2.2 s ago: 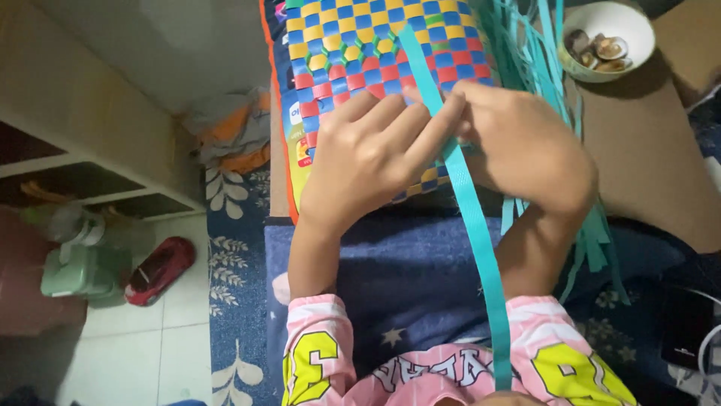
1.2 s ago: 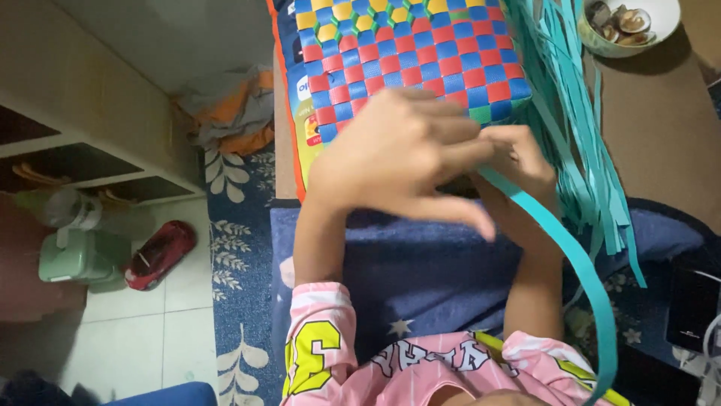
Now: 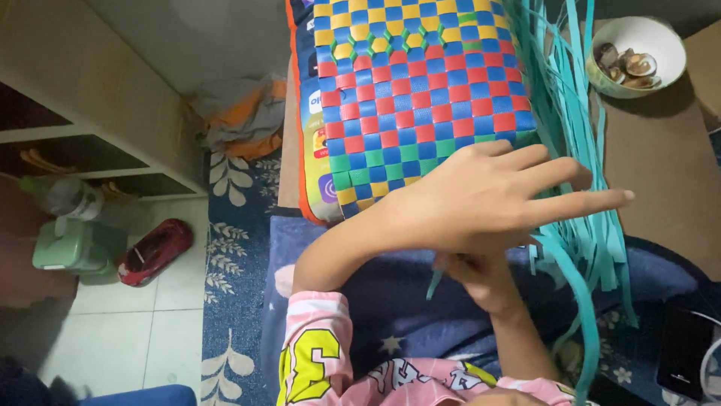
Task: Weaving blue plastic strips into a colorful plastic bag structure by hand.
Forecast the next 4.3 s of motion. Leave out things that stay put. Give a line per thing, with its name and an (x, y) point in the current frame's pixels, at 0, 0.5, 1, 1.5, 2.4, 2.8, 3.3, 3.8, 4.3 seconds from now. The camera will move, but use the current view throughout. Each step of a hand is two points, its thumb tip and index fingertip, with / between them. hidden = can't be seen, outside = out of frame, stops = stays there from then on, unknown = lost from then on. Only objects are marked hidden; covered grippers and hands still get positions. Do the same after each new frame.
teal plastic strip: (563, 262) (425, 235) (457, 206) (496, 273) (513, 267) (534, 261) (560, 269) (541, 279) (532, 271)
left hand: (531, 229)/(619, 193) (470, 125)/(516, 27) (482, 103)/(491, 50) (515, 230)/(582, 164) (501, 192)/(519, 129) (493, 167)/(492, 120) (473, 105)/(462, 47) (475, 96)/(461, 46) (475, 94)/(461, 44)
right hand: (446, 264)/(447, 259) (421, 332)/(414, 344) (438, 358)/(401, 345) (518, 300)/(504, 272) (516, 168)/(505, 179) (500, 163)/(508, 169) (499, 191)/(503, 194) (489, 194)/(484, 193) (491, 173)/(483, 172)

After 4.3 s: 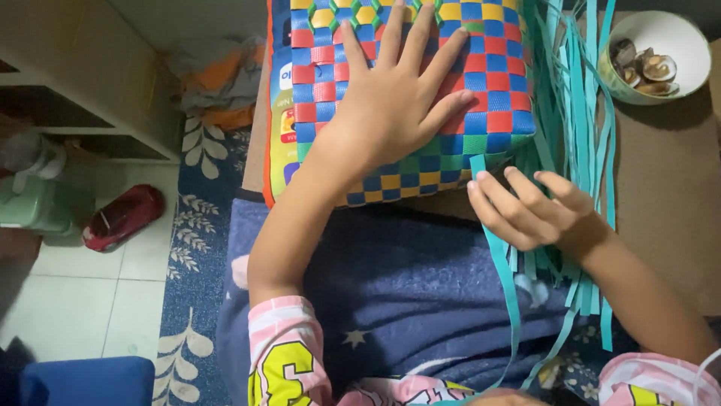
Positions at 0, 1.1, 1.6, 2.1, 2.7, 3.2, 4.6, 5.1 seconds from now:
teal plastic strip: (510, 299) (486, 288) (498, 275) (480, 257) (486, 233) (490, 225) (490, 189) (487, 165)
right hand: (480, 183)/(470, 182) (481, 178)/(472, 170) (484, 183)/(478, 171) (479, 189)/(472, 176) (494, 150)/(476, 148) (487, 169)/(478, 160) (464, 211)/(463, 183) (465, 207)/(464, 175)

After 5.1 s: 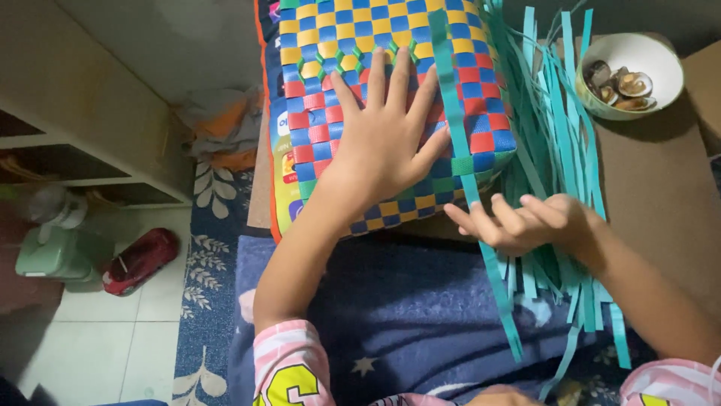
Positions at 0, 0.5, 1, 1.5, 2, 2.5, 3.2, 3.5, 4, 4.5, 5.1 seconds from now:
teal plastic strip: (469, 186) (462, 147) (460, 148) (451, 126) (453, 126) (454, 116) (448, 101) (450, 103) (446, 86) (439, 64) (439, 79)
left hand: (447, 126)/(431, 66) (448, 127)/(433, 68) (446, 127)/(433, 66) (443, 126)/(428, 70) (433, 129)/(429, 73) (460, 133)/(461, 69) (456, 132)/(467, 77) (461, 134)/(468, 77) (463, 134)/(467, 74) (464, 135)/(454, 64) (461, 132)/(463, 68)
right hand: (453, 227)/(447, 197) (450, 220)/(445, 198) (455, 210)/(445, 198) (461, 186)/(442, 183) (464, 248)/(448, 215) (451, 197)/(445, 185) (467, 190)/(451, 180) (463, 214)/(456, 202) (472, 191)/(456, 186) (464, 213)/(460, 196) (467, 237)/(464, 217)

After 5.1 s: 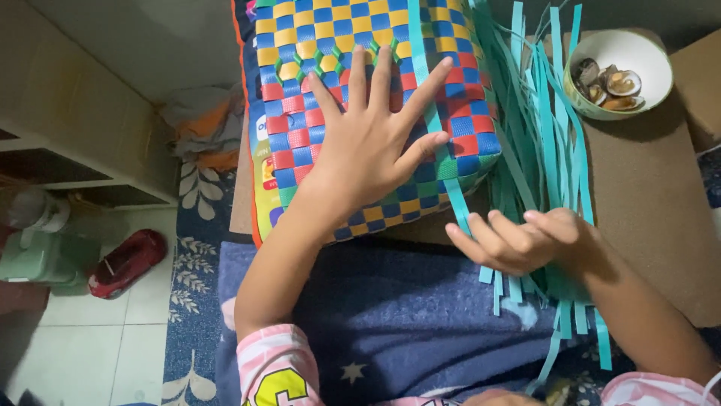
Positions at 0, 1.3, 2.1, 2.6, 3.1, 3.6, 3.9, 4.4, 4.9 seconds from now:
teal plastic strip: (422, 77) (431, 58) (428, 58) (434, 58) (429, 54) (417, 54) (437, 54) (427, 47) (448, 35)
left hand: (445, 131)/(445, 66) (448, 131)/(444, 64) (457, 129)/(438, 60) (469, 135)/(467, 77) (471, 136)/(448, 84) (454, 129)/(434, 53) (459, 106)/(442, 33) (449, 109)/(431, 41) (452, 110)/(438, 36)
right hand: (454, 237)/(450, 217) (456, 214)/(447, 213) (459, 245)/(457, 224) (459, 211)/(452, 212) (454, 219)/(452, 203) (463, 230)/(452, 206) (457, 219)/(449, 199) (454, 185)/(446, 172) (448, 185)/(439, 174)

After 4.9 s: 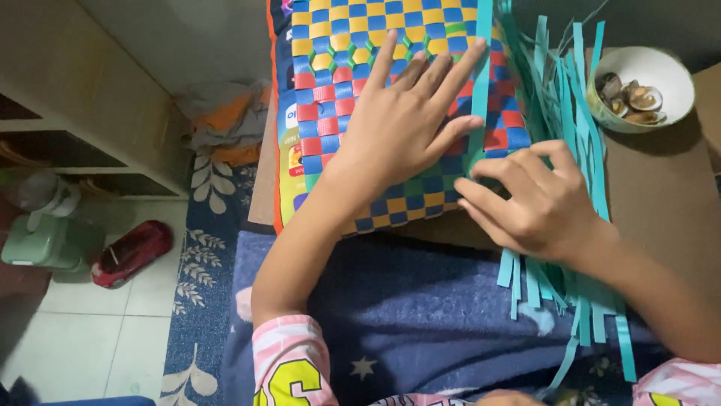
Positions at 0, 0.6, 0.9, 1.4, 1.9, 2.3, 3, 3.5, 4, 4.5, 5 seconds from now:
teal plastic strip: (483, 39) (473, 38) (470, 38) (447, 32) (438, 32) (436, 33) (437, 38) (443, 36) (437, 35) (439, 33) (457, 50)
left hand: (480, 114)/(474, 40) (475, 120)/(477, 55) (481, 117)/(491, 63) (484, 115)/(470, 59) (476, 118)/(456, 53) (472, 116)/(455, 59) (473, 115)/(458, 57) (472, 116)/(471, 56) (476, 118)/(469, 54) (474, 119)/(443, 42) (473, 115)/(464, 47)
right hand: (470, 188)/(463, 176) (474, 194)/(459, 153) (469, 192)/(458, 153) (475, 190)/(468, 169) (488, 193)/(474, 158) (483, 195)/(472, 153) (485, 188)/(473, 156) (488, 182)/(473, 160) (495, 144)/(487, 141) (485, 167)/(482, 134) (523, 142)/(537, 121)

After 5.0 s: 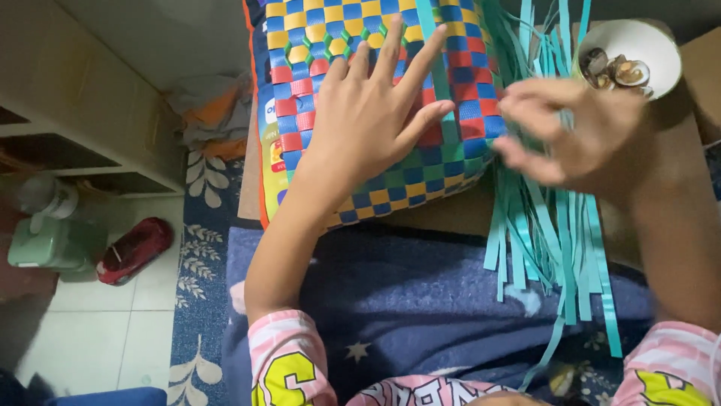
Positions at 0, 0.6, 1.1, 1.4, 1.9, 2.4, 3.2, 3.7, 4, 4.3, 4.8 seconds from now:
teal plastic strip: hidden hidden (599, 233) (666, 186) (497, 179) (465, 199) (527, 206) (509, 219) (497, 224) (522, 252) (514, 238)
left hand: (450, 96)/(435, 25) (371, 160)/(366, 92) (366, 171)/(370, 109) (391, 194)/(403, 137) (447, 198)/(473, 139) (439, 103)/(477, 83) (435, 92)/(465, 75) (427, 86)/(449, 81) (421, 81)/(398, 86) (417, 94)/(416, 105) (420, 89)/(402, 93)
right hand: (504, 121)/(515, 98) (579, 249)/(645, 211) (605, 270)/(618, 239) (652, 270)/(670, 245) (528, 226)/(529, 191) (516, 225)/(500, 231) (506, 213)/(496, 217) (502, 168)/(483, 171) (488, 176)/(472, 180) (477, 164)/(459, 164) (461, 164)/(449, 162)

